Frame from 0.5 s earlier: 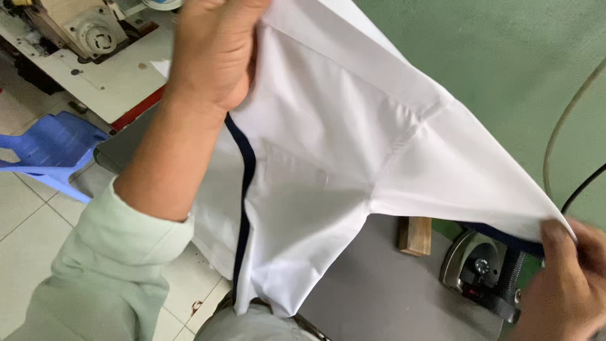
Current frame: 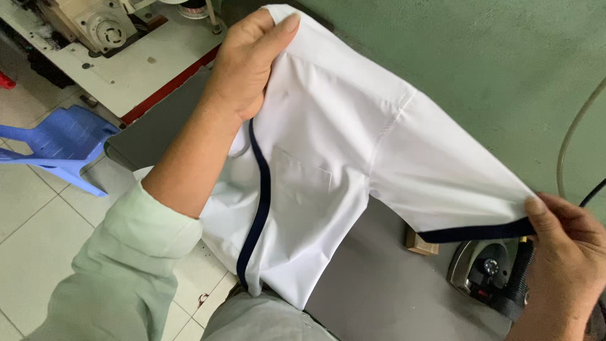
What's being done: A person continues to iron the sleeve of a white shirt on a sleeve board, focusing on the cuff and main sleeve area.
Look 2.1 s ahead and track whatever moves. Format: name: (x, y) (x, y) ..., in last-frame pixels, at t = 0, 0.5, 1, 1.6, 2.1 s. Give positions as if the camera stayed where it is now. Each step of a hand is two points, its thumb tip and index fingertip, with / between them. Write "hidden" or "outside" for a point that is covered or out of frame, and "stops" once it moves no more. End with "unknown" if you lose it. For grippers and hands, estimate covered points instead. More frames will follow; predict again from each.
white shirt with navy trim: (331, 156) (319, 157) (319, 157) (311, 153) (215, 184)
left hand: (297, 26)/(284, 41) (281, 77)/(280, 52) (272, 72)/(270, 46) (252, 94)/(250, 61) (107, 195)/(105, 182)
right hand: (529, 206)/(540, 201) (482, 205)/(485, 199) (509, 186)/(506, 188) (516, 197)/(517, 195) (333, 162)/(327, 170)

